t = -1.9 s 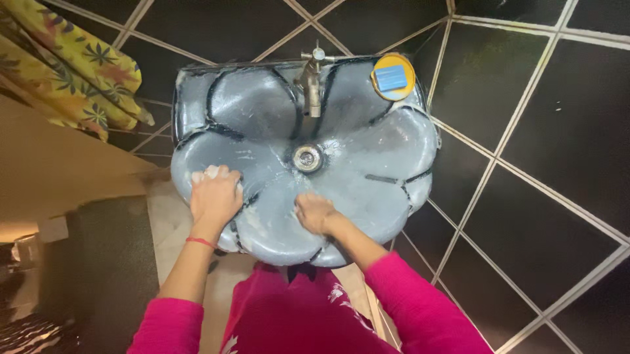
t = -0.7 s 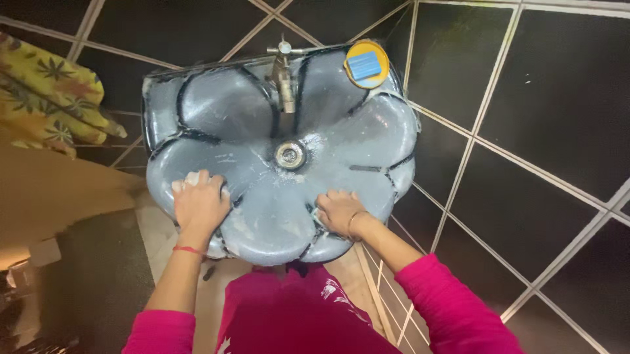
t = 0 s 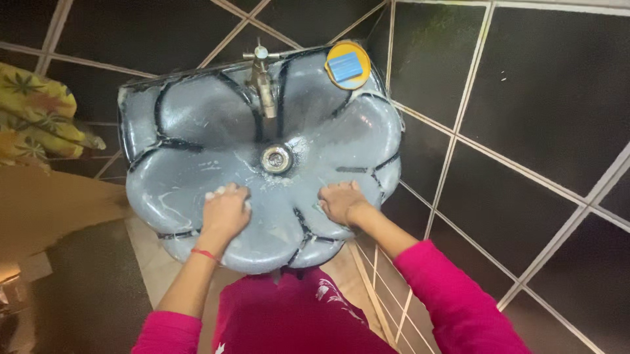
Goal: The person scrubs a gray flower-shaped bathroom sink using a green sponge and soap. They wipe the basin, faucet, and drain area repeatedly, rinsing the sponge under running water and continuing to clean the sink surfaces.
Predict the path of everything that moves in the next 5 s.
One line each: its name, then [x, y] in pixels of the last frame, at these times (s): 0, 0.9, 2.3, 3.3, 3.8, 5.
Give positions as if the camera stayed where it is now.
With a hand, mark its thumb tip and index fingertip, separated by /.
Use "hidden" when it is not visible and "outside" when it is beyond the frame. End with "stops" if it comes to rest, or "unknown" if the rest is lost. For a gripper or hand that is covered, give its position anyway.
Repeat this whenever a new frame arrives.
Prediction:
green scrub sponge: [321, 206] [326, 159] hidden [236, 165] [225, 151] [228, 152]
left hand: [247, 206]/[245, 198] [280, 201]/[280, 189] [238, 189]/[238, 183] [181, 187]/[179, 178] [182, 188]/[180, 184] [182, 185]/[180, 179]
right hand: [323, 204]/[325, 199] [324, 157]/[328, 150] [253, 205]/[258, 204] [237, 166]/[240, 159] [223, 159]/[227, 148] [231, 157]/[230, 145]

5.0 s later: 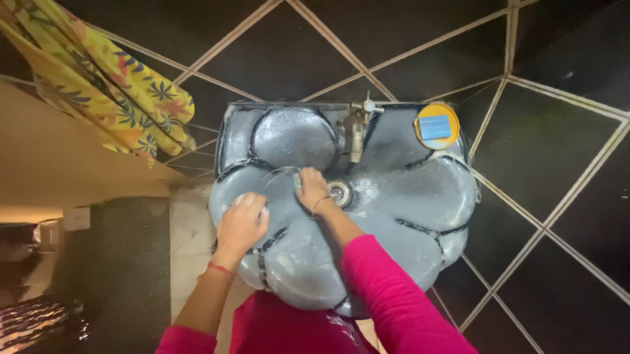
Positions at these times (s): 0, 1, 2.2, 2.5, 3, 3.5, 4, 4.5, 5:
green scrub sponge: [297, 180] [289, 229] [301, 216] [273, 175] [299, 165] [299, 165] [289, 132] [312, 115] [310, 113]
left hand: [264, 208]/[264, 202] [265, 209]/[265, 201] [265, 207]/[265, 195] [262, 206]/[265, 185] [259, 199]/[262, 178] [261, 179]/[268, 154] [258, 174]/[260, 143] [260, 172]/[259, 141] [258, 171]/[257, 138]
right hand: [298, 186]/[301, 175] [296, 234]/[289, 222] [301, 220]/[303, 207] [262, 190]/[264, 177] [287, 178]/[292, 169] [288, 173]/[295, 168] [288, 150]/[288, 129] [308, 135]/[310, 112] [299, 133]/[310, 104]

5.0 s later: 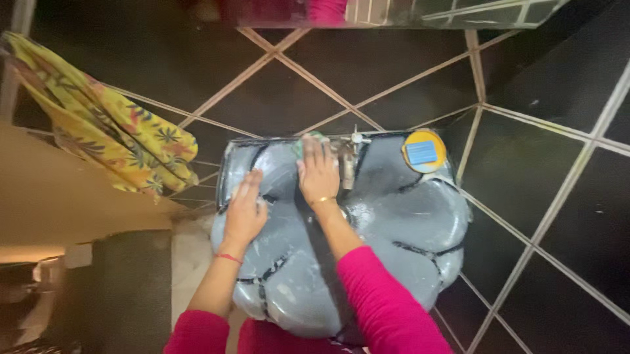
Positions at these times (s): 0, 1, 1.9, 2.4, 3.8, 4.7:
green scrub sponge: [308, 145] [309, 146] [330, 176] [361, 154] [364, 154] [351, 157]
left hand: [259, 200]/[258, 170] [264, 203]/[265, 171] [269, 200]/[268, 168] [274, 199]/[275, 163] [323, 180]/[320, 138] [321, 184]/[320, 137]
right hand: [298, 163]/[308, 137] [290, 168]/[303, 140] [337, 190]/[339, 166] [358, 169]/[368, 147] [340, 170]/[359, 145] [332, 164]/[347, 143]

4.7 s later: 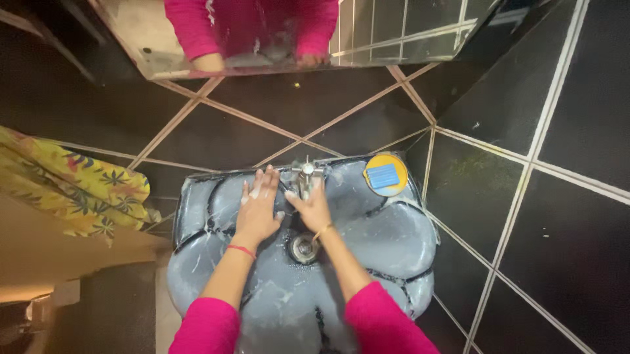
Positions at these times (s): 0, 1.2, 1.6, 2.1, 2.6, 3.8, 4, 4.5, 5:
metal faucet cross handle: [307, 168] [307, 168] [307, 168] [307, 168] [308, 168] [314, 176] [314, 179] [311, 172] [311, 172]
left hand: [280, 215]/[274, 170] [281, 216]/[275, 169] [280, 214]/[274, 168] [281, 216]/[278, 168] [285, 218]/[278, 168] [306, 181]/[306, 167] [305, 183]/[309, 167] [294, 182]/[296, 157] [275, 199]/[281, 183]
right hand: [289, 196]/[303, 174] [288, 178]/[295, 169] [317, 175]/[311, 166] [311, 165]/[301, 165] [298, 154]/[295, 162] [300, 181]/[305, 177] [306, 199]/[316, 189] [303, 188]/[314, 181] [296, 187]/[310, 181]

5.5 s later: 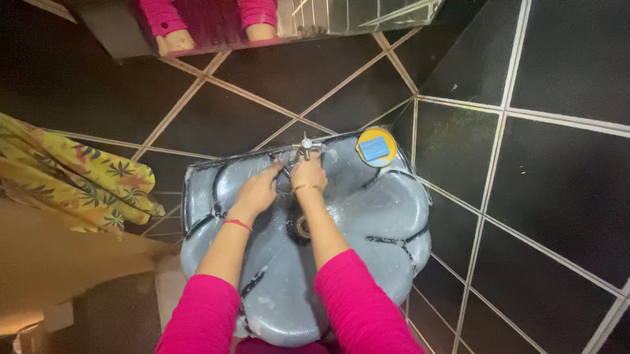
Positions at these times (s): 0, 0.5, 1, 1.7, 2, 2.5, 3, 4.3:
green scrub sponge: [308, 161] [315, 163] [311, 166] [308, 168] [309, 168] [312, 167] [301, 175] [304, 161]
left hand: [271, 183]/[280, 164] [272, 189]/[283, 165] [270, 191]/[283, 166] [269, 193]/[282, 165] [270, 196]/[283, 165] [271, 197]/[285, 165] [271, 198]/[285, 164] [278, 196]/[287, 162]
right hand: [301, 160]/[313, 157] [305, 176]/[310, 167] [296, 166]/[316, 161] [298, 167]/[315, 165] [301, 167]/[313, 161] [294, 169]/[298, 174] [297, 160]/[298, 168] [293, 161]/[312, 163]

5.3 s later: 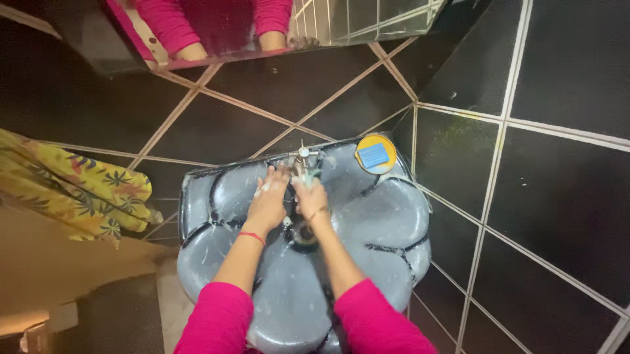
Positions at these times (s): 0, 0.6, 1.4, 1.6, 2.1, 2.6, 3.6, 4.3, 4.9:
green scrub sponge: [306, 179] [298, 190] [310, 179] [310, 183] [319, 183] [290, 161] [288, 153] [291, 158] [301, 165]
right hand: [295, 182]/[298, 190] [295, 174]/[295, 179] [296, 184]/[296, 185] [296, 200]/[312, 187] [306, 197]/[316, 190] [306, 168]/[296, 147] [286, 134]/[293, 142] [290, 155]/[292, 144] [300, 140]/[298, 139]

